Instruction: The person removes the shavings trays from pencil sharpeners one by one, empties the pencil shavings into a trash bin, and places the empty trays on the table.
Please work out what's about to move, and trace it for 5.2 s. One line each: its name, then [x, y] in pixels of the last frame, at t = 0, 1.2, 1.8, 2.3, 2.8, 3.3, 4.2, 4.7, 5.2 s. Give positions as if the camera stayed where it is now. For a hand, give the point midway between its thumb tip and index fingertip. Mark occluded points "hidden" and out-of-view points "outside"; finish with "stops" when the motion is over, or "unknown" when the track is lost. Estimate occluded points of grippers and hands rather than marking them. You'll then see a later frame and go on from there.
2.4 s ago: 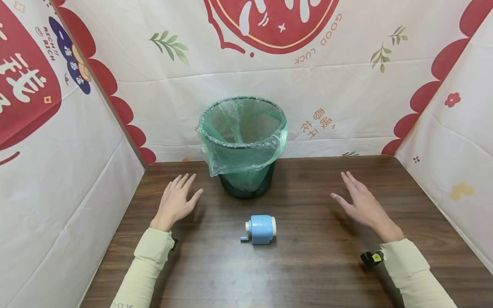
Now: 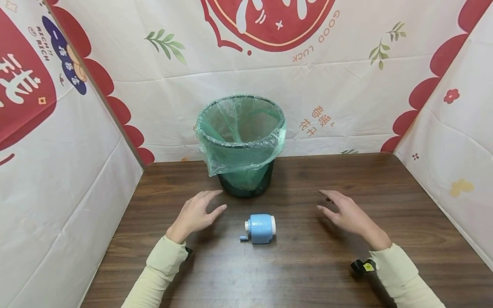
left hand: [231, 199] [249, 208] [257, 213] [264, 219] [268, 221] [272, 225] [272, 227] [271, 225] [272, 220]
right hand: [327, 199] [315, 210] [310, 213] [309, 215] [307, 215] [306, 216] [302, 217] stops

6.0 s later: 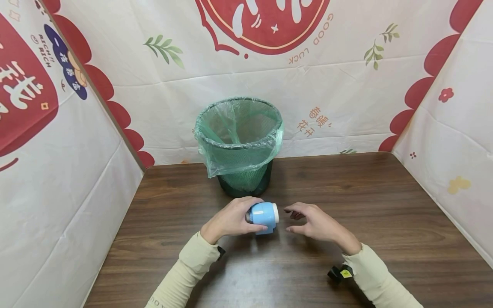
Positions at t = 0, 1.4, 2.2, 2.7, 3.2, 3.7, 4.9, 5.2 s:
right hand: [293, 220] [283, 224] stops

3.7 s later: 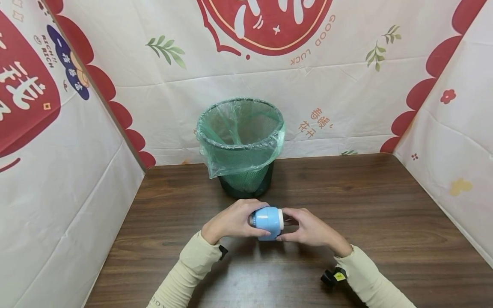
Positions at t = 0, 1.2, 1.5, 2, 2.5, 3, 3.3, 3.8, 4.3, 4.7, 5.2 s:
right hand: [282, 228] [283, 227] [283, 227] [287, 226] [287, 225] [287, 224] [288, 224] [290, 224] [291, 224] stops

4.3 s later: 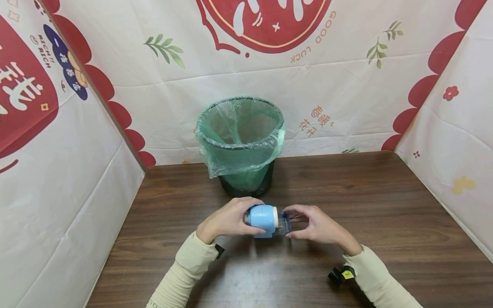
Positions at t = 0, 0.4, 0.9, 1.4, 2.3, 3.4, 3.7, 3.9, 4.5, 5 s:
blue pencil sharpener: [262, 220] [261, 220] [260, 220] [260, 219] [258, 222] [257, 228] stops
clear shavings tray: [283, 224] [284, 224] [285, 224] [285, 223] [288, 220] [291, 217] stops
left hand: [273, 219] [272, 220] [271, 219] [271, 219] [269, 221] [268, 227] [267, 227] stops
right hand: [292, 224] [295, 223] [296, 223] [298, 222] [302, 219] [305, 217] unknown

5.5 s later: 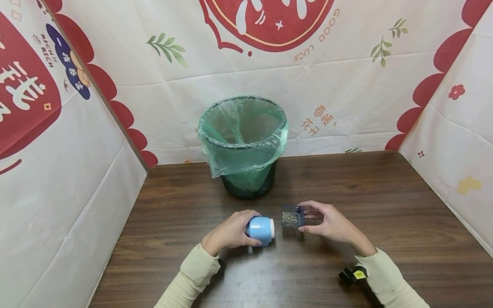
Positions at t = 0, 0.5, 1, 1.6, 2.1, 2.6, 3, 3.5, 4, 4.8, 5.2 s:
clear shavings tray: [292, 217] [292, 215] [293, 214] [294, 211] [300, 206] [305, 200] [311, 194] [321, 186] [325, 179] [330, 172] [331, 168]
left hand: [269, 230] [269, 230] [270, 230] [261, 214] [242, 200] [222, 188] [211, 179] [201, 166] [199, 156] [203, 139] [206, 135]
right hand: [307, 218] [306, 216] [306, 215] [309, 212] [314, 207] [318, 202] [326, 196] [336, 189] [340, 183] [344, 175] [346, 171]

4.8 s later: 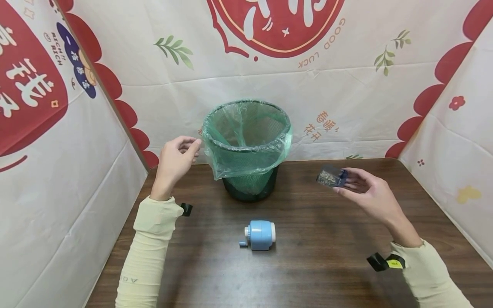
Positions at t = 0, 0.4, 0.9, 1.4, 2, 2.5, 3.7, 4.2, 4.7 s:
clear shavings tray: [332, 177] [334, 173] [336, 169] [333, 162] [327, 154] [316, 139] [297, 112] [290, 108] [283, 106]
left hand: [208, 141] [211, 137] [213, 133] [217, 133] stops
right hand: [347, 180] [349, 177] [351, 172] [349, 165] [343, 158] [330, 141] [311, 113] [304, 109] [297, 107]

